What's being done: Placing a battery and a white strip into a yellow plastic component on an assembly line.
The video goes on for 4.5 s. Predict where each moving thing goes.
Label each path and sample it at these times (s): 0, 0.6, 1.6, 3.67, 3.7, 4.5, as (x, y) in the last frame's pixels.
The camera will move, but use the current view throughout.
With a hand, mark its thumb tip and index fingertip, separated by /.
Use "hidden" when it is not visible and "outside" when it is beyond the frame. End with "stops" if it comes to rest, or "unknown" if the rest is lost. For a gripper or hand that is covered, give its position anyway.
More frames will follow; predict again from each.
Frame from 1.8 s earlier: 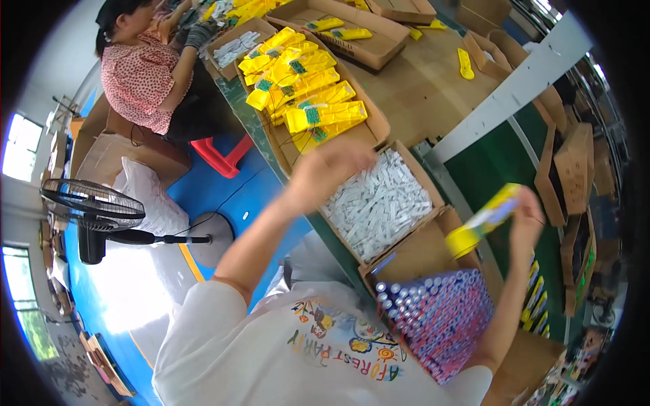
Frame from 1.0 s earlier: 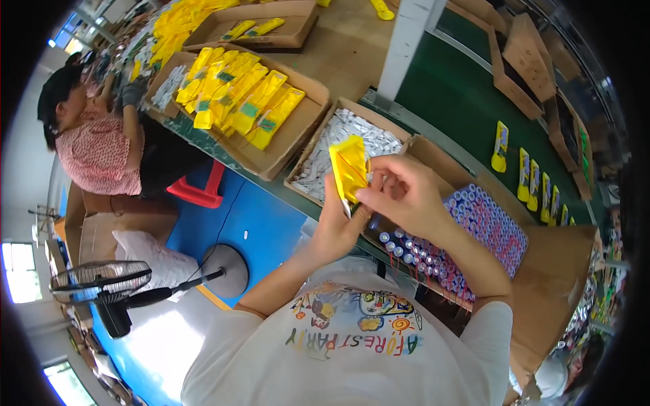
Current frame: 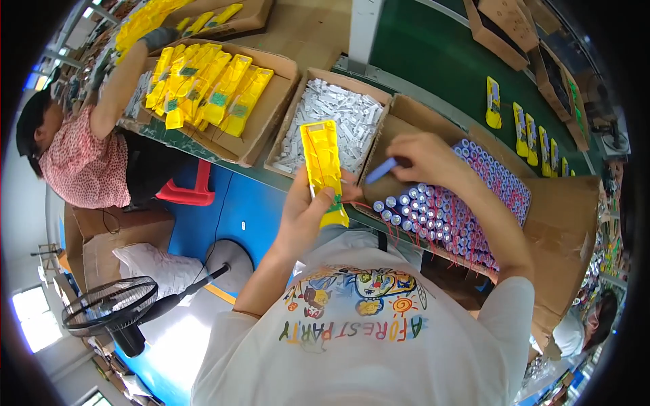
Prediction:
yellow plastic housing: (324, 173) (350, 176) (304, 185) (365, 169) (380, 164) (491, 102)
yellow plastic housing: (247, 101) (247, 101) (247, 101) (247, 101) (247, 101) (293, 118)
lavender cylindrical battery: (381, 171) (353, 166) (301, 172) (364, 155) (382, 150) (493, 96)
small white strip: hidden hidden (319, 131) (357, 125) (370, 116) hidden
left hand: (333, 188)/(334, 162) (355, 195)/(351, 166) (303, 183)/(309, 162) (372, 173)/(367, 141) (384, 173)/(382, 138) (277, 109)/(308, 105)
right hand: (400, 170)/(388, 156) (347, 193)/(359, 192) (332, 137)/(322, 128) (369, 137)/(356, 116) (382, 127)/(368, 105) (385, 130)/(373, 118)

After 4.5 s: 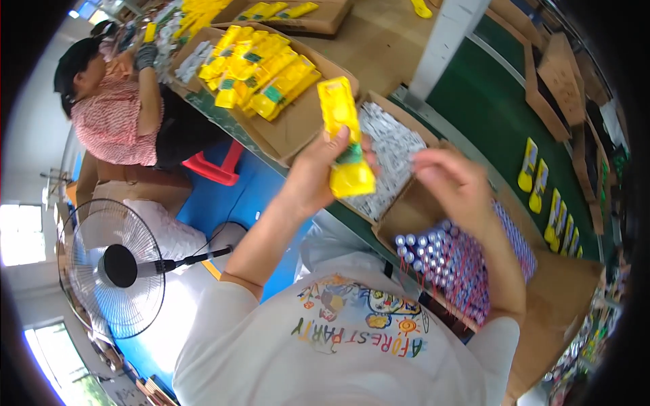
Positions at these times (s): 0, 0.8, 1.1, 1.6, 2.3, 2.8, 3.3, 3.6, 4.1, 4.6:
yellow plastic housing: (344, 137) (383, 194) (387, 199) (364, 227) (304, 200) (308, 212) (340, 205) (495, 126) (522, 166) (522, 166)
yellow plastic housing: (282, 86) (282, 86) (282, 86) (282, 86) (282, 86) (282, 86) (282, 86) (282, 86) (330, 120) (379, 185)
lavender cylindrical battery: hidden hidden hidden (399, 231) (303, 183) (311, 193) (349, 195) (507, 118) (524, 157) (524, 157)
small white strip: hidden hidden hidden hidden hidden (353, 190) (359, 165) hidden hidden hidden
left hand: (333, 124)/(361, 129) (380, 221)/(386, 176) (383, 214)/(393, 186) (364, 235)/(373, 209) (313, 208)/(322, 183) (316, 195)/(333, 189) (357, 210)/(365, 196) (308, 125)/(308, 116) (345, 129)/(349, 116) (387, 224)/(383, 178)
right hand: (425, 174)/(417, 159) (395, 209)/(398, 202) (390, 225)/(394, 226) (403, 258)/(404, 238) (365, 185)/(362, 183) (366, 194)/(362, 189) (375, 159)/(376, 149) (520, 100)/(514, 95) (450, 157)/(442, 132) (388, 205)/(389, 198)

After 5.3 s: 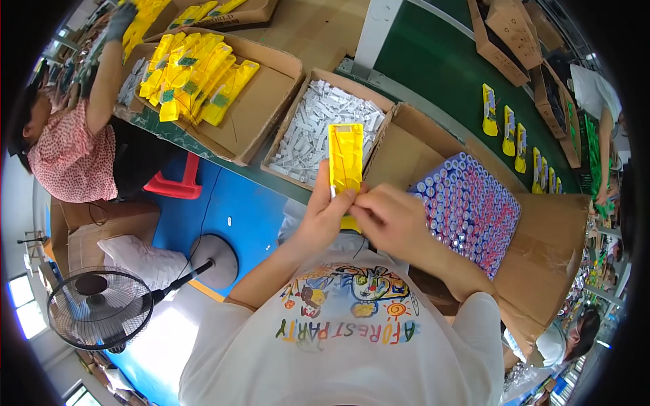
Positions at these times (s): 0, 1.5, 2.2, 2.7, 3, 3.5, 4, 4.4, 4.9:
yellow plastic housing: (346, 173) (301, 199) (466, 70) (484, 113) stops
yellow plastic housing: (230, 92) (230, 92) (230, 92) (269, 116) (310, 164) (338, 169) (346, 176) (355, 179) (342, 182)
lavender cylindrical battery: hidden (301, 183) (476, 61) (486, 107) stops
left hand: (348, 182)/(349, 161) (306, 196)/(320, 174) (240, 97)/(237, 95) (281, 122)/(290, 109) (330, 169)/(321, 141) (339, 200)/(339, 160) (336, 182)/(349, 170) (347, 188)/(361, 176) (347, 202)/(348, 167)
right hand: (359, 202)/(366, 194) (327, 133)/(322, 127) (485, 50)/(483, 45) (370, 133)/(354, 98) (355, 167)/(355, 158) (347, 184)/(359, 166) (357, 178)/(355, 181) (371, 179)/(369, 181) (398, 208)/(399, 195)

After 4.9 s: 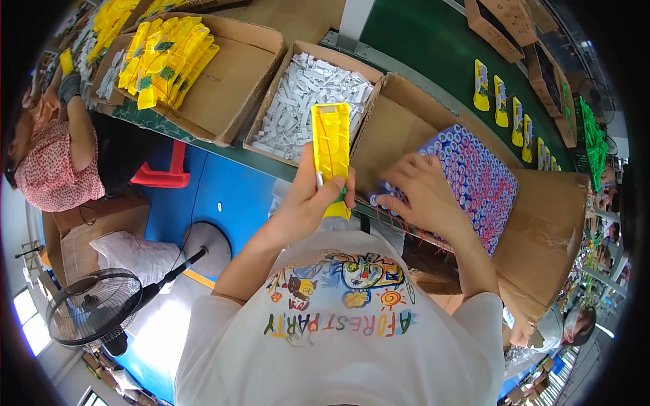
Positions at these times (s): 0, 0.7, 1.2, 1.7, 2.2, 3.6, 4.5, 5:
yellow plastic housing: (332, 159) (350, 166) (364, 169) (357, 162) (371, 173) (265, 160) (319, 174) (373, 154)
lavender cylindrical battery: hidden hidden hidden hidden hidden (257, 139) (321, 158) (383, 136)
small white strip: hidden hidden hidden hidden hidden (311, 141) (323, 122) hidden
left hand: (337, 180)/(338, 144) (346, 177)/(355, 151) (354, 178)/(366, 160) (359, 181)/(361, 150) (369, 199)/(373, 168) (278, 166)/(268, 125) (326, 169)/(333, 157) (367, 189)/(378, 149)
right hand: (393, 186)/(393, 173) (358, 193)/(366, 193) (362, 185)/(370, 179) (377, 191)/(384, 191) (386, 186)/(392, 183) (329, 134)/(321, 132) (334, 117)/(340, 111) (388, 101)/(376, 93)

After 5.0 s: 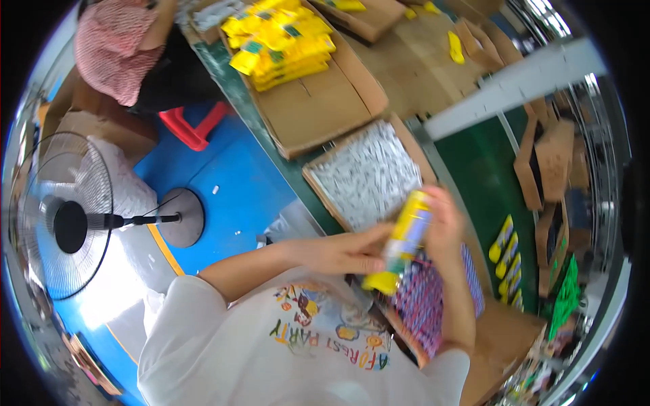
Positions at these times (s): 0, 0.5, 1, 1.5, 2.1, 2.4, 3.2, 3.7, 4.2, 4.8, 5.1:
yellow plastic housing: (400, 242) (495, 218) (511, 242) stops
yellow plastic housing: hidden hidden (323, 113) (322, 133) (340, 197) (362, 217) (372, 229) (382, 226) (390, 237) (337, 214) (359, 238)
yellow plastic housing: hidden hidden (357, 84) (362, 97) stops
pile of yellow plastic housings: (279, 43) (274, 47) (303, 74) stops
lavender cylindrical battery: (413, 231) (501, 214) (505, 223) (509, 234) stops
lavender cylindrical battery: hidden hidden hidden hidden hidden hidden hidden hidden hidden (373, 272) (397, 264)
left hand: (387, 267)/(406, 240) (275, 13)/(258, 5) (329, 64)/(298, 42) (304, 80)/(293, 53) (306, 196)/(328, 189) (361, 240)/(374, 207) (365, 263)/(386, 221) (381, 253)/(400, 214) (402, 266)/(419, 239) (354, 250)/(374, 220) (362, 255)/(389, 236)
right hand: (429, 205)/(424, 194) (516, 204)/(517, 199) (483, 231)/(484, 217) (382, 275)/(383, 254) (333, 246)/(316, 233) (375, 277)/(372, 258) (385, 254)/(401, 239) (396, 247)/(405, 245) (402, 270)/(407, 276) (373, 281)/(384, 264) (392, 278)/(405, 265)

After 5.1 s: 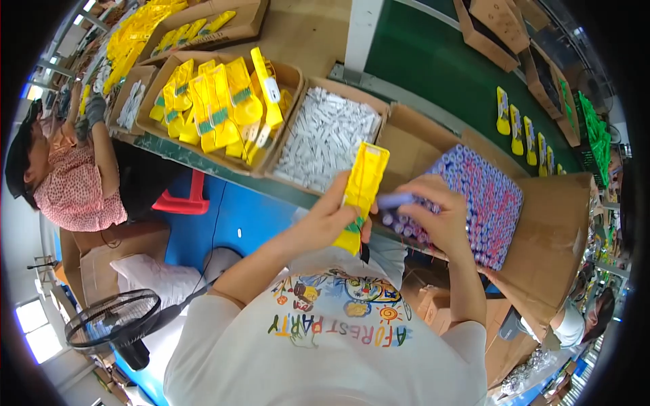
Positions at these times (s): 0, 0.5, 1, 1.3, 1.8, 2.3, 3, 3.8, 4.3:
yellow plastic housing: (361, 196) (379, 190) (320, 176) (314, 177) (316, 167) (305, 155) (356, 175) (497, 116) (497, 116)
yellow plastic housing: (267, 86) (267, 86) (267, 86) (267, 86) (267, 86) (267, 86) (267, 86) (259, 76) (341, 150)
lavender cylindrical battery: (395, 200) (388, 163) (311, 158) (301, 161) (303, 153) (307, 138) (369, 155) (451, 129) (499, 117)
small white strip: hidden hidden hidden hidden hidden (333, 96) (368, 126) hidden hidden
left hand: (356, 213)/(371, 179) (372, 194)/(381, 157) (322, 187)/(324, 156) (313, 188)/(312, 157) (313, 163)/(310, 144) (296, 135)/(316, 127) (366, 172)/(370, 146) (266, 91)/(249, 85) (352, 163)/(351, 130)
right hand: (400, 216)/(404, 196) (388, 205)/(369, 196) (360, 135)/(346, 135) (351, 125)/(352, 118) (352, 127)/(345, 117) (330, 132)/(320, 127) (379, 124)/(394, 119) (482, 73)/(479, 66) (381, 175)/(373, 169)

